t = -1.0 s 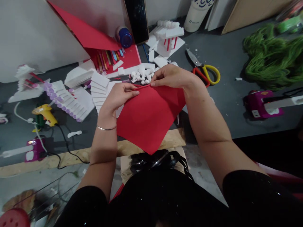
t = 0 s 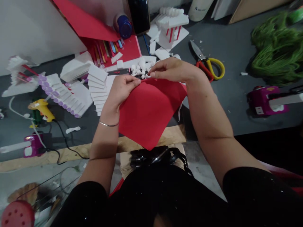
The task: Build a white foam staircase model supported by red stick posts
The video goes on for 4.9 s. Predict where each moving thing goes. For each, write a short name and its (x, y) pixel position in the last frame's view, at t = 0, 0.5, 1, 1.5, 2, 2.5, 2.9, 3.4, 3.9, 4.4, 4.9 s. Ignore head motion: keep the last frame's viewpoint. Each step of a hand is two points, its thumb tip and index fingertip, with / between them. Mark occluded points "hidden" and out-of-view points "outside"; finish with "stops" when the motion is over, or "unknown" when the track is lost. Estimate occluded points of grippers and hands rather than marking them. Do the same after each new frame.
left hand: (139, 83)/(140, 84) (141, 84)/(141, 86) (143, 85)/(143, 87) (143, 86)/(143, 87) (143, 90)/(144, 89) (140, 89)/(142, 88) (141, 89)/(143, 88) (142, 91)/(142, 91) (141, 91)/(141, 89) (141, 90)/(142, 89) (143, 90)/(144, 91)
right hand: (147, 77)/(150, 77) (148, 80)/(153, 79) (148, 82)/(152, 81) (149, 83)/(151, 82) (149, 85)/(153, 84) (151, 83)/(154, 81) (151, 82)/(157, 82) (151, 86)/(154, 84) (153, 80)/(156, 81) (152, 85)/(156, 83) (150, 88)/(153, 85)

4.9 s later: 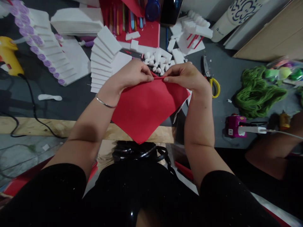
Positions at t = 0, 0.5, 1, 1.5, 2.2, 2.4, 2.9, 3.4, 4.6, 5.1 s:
red paper sheet with a rolled edge: (145, 105) (145, 105) (146, 101) (145, 101) (144, 103) (143, 104) (140, 102) (140, 103) (139, 104) (134, 100)
left hand: (152, 81)/(152, 82) (149, 84)/(148, 84) (148, 76)/(142, 83) (146, 79)/(148, 80) (148, 80)/(148, 83) (146, 80)/(145, 82) (146, 77)/(146, 81) (146, 81)/(147, 81) (151, 81)/(150, 84) (144, 77)/(144, 81)
right hand: (160, 82)/(162, 80) (162, 82)/(163, 81) (165, 80)/(166, 79) (167, 77)/(167, 79) (164, 80)/(162, 79) (161, 81)/(160, 83) (158, 80)/(156, 81) (157, 85)/(155, 83) (158, 85)/(155, 84) (182, 75)/(179, 75)

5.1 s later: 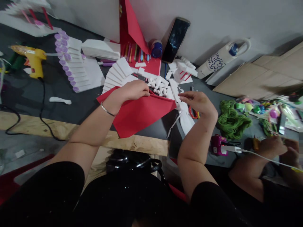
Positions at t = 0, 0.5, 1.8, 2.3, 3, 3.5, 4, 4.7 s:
red paper sheet with a rolled edge: (136, 112) (143, 115) (142, 114) (139, 112) (140, 113) (144, 108) (143, 113) (145, 108)
left hand: (147, 95)/(147, 98) (147, 95)/(145, 97) (151, 98)/(151, 98) (149, 95)/(149, 97) (150, 96)/(149, 98) (135, 70)/(131, 76) (150, 95)/(148, 98) (141, 93)/(137, 95)
right hand: (177, 98)/(175, 98) (162, 100)/(160, 102) (160, 100)/(159, 101) (164, 102)/(165, 102) (161, 100)/(157, 102) (166, 99)/(163, 102) (163, 99)/(161, 101) (168, 103)/(170, 102)

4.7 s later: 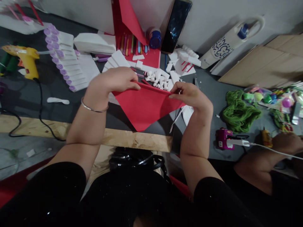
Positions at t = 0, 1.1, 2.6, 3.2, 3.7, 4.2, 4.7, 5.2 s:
red paper sheet with a rolled edge: (144, 104) (138, 105) (143, 109) (142, 110) (143, 114) (146, 112) (138, 105) (141, 109)
left hand: (139, 88)/(136, 91) (146, 86)/(144, 90) (146, 95)/(142, 98) (154, 94)/(152, 97) (150, 98)/(146, 103) (147, 96)/(147, 102) (142, 91)/(139, 96) (148, 93)/(144, 98)
right hand: (169, 97)/(171, 97) (189, 91)/(189, 88) (162, 101)/(163, 99) (160, 96)/(158, 99) (160, 100)/(157, 100) (160, 101)/(164, 100) (190, 96)/(188, 94) (166, 97)/(165, 98)

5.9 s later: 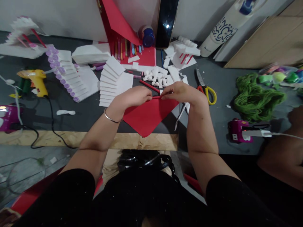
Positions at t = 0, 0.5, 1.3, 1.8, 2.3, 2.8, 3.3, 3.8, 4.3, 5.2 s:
red paper sheet with a rolled edge: (147, 113) (148, 116) (146, 114) (149, 110) (155, 112) (152, 111) (149, 115) (151, 114) (155, 109) (153, 115)
left hand: (149, 99)/(148, 103) (152, 101)/(150, 104) (146, 104)/(144, 104) (148, 97)/(145, 97) (153, 95)/(152, 101) (153, 98)/(151, 101) (151, 99)/(150, 103) (137, 103)/(130, 110) (113, 95)/(113, 103) (151, 101)/(149, 106)
right hand: (162, 99)/(159, 101) (161, 101)/(159, 102) (171, 93)/(173, 92) (163, 72)/(168, 78) (165, 70)/(172, 76) (189, 62)/(187, 60) (156, 98)/(153, 100) (158, 97)/(158, 99) (166, 97)/(167, 98) (159, 100)/(156, 100)

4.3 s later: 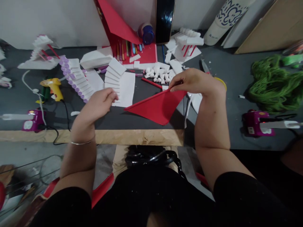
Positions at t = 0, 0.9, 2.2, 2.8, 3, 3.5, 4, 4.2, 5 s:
red paper sheet with a rolled edge: (158, 105) (156, 111) (155, 112) (154, 110) (155, 110) (154, 108) (154, 106) (153, 106) (159, 98)
left hand: (116, 94)/(116, 102) (153, 97)/(152, 103) (153, 97)/(151, 103) (150, 98)/(148, 103) (151, 96)/(149, 103) (150, 96)/(148, 102) (149, 95)/(146, 102) (147, 95)/(145, 101) (117, 90)/(119, 98)
right hand: (168, 92)/(170, 93) (161, 96)/(158, 96) (157, 97)/(154, 99) (156, 96)/(154, 98) (158, 95)/(155, 98) (155, 96)/(151, 99) (157, 95)/(154, 96) (157, 93)/(155, 97) (166, 87)/(168, 89)

